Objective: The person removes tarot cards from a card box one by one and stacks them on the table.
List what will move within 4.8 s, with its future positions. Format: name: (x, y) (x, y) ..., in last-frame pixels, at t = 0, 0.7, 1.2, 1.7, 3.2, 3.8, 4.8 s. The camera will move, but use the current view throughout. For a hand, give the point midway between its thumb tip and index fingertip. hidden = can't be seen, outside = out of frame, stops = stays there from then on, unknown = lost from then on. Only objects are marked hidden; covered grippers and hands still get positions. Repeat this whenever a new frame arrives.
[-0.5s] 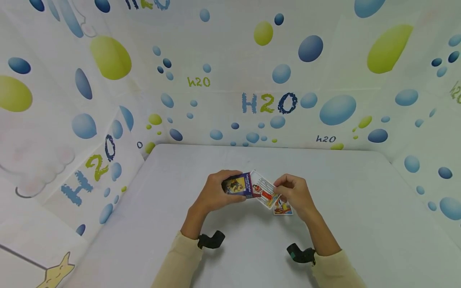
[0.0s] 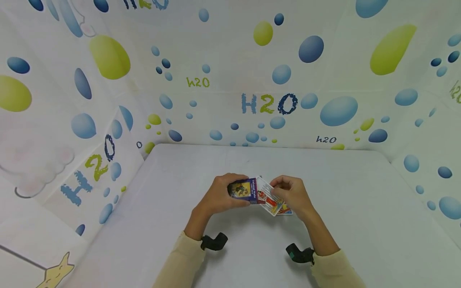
white tarot card with red-robed figure: (268, 197) (273, 204) (274, 197) (281, 190) (281, 200) stops
right hand: (265, 187) (263, 191) (270, 188) (281, 184) (282, 194) (282, 194) (281, 188)

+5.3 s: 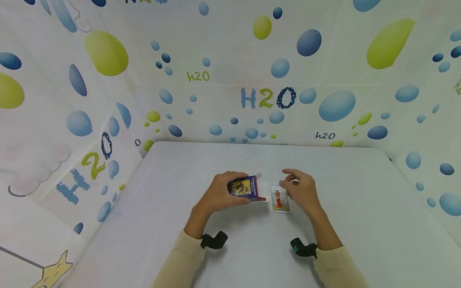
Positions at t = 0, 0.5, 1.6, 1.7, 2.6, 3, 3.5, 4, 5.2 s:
purple tarot card box: (243, 187) (248, 189) (246, 189) (245, 189) (239, 183) (237, 182) (235, 179) stops
dark striped swords tarot card: hidden hidden (264, 186) (264, 186) (263, 187) (263, 186) (263, 182) (263, 179) (262, 173)
left hand: (244, 188) (249, 190) (248, 191) (247, 190) (242, 184) (240, 182) (237, 179) (238, 179) (236, 175)
right hand: (275, 176) (260, 183) (256, 187) (256, 185) (259, 182) (261, 181) stops

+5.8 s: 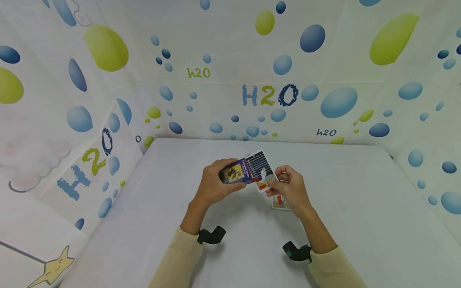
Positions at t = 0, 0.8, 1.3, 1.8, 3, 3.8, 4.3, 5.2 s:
purple tarot card box: (235, 173) (236, 174) (239, 177) (242, 179) (238, 178) stops
dark striped swords tarot card: (263, 171) (265, 169) (264, 168) (267, 171) (281, 174) (283, 188) (283, 193) (283, 195)
left hand: (236, 172) (237, 173) (240, 177) (242, 180) (239, 179) stops
right hand: (266, 178) (266, 177) (263, 176) (264, 176) (280, 174) (283, 183) (283, 189) (283, 190)

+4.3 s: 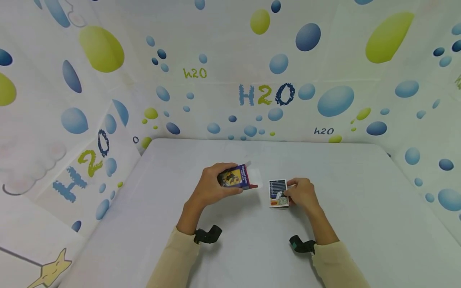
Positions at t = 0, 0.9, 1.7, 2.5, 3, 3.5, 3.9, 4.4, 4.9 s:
purple tarot card box: (233, 177) (234, 177) (238, 179) (246, 185) (248, 187) (247, 186) (246, 185) (241, 182) (239, 181)
dark striped swords tarot card: (279, 193) (278, 194) (274, 202) stops
left hand: (234, 177) (235, 177) (239, 180) (247, 186) (249, 188) (248, 187) (247, 187) (244, 184) (241, 182)
right hand: (280, 188) (281, 190) (281, 176) (262, 177) (258, 181) (257, 181) (256, 181) (259, 179) (261, 179)

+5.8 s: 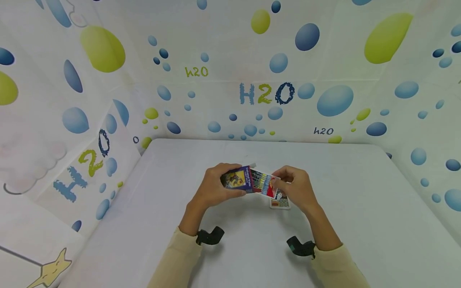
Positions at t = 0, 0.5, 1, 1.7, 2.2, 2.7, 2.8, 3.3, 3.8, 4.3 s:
purple tarot card box: (236, 178) (236, 177) (239, 179) (246, 185) (246, 186) (245, 185) (244, 185) (242, 183) stops
black, blue and red tarot card: (264, 183) (263, 180) (266, 183) (273, 192) (274, 192) (274, 187) (274, 186) (280, 183) (281, 186) (279, 190)
left hand: (238, 179) (237, 176) (241, 180) (248, 186) (248, 187) (246, 186) (246, 186) (244, 183) stops
right hand: (267, 179) (266, 178) (266, 179) (266, 181) (268, 181) (273, 177) (274, 177) (281, 177) (281, 182) (279, 185)

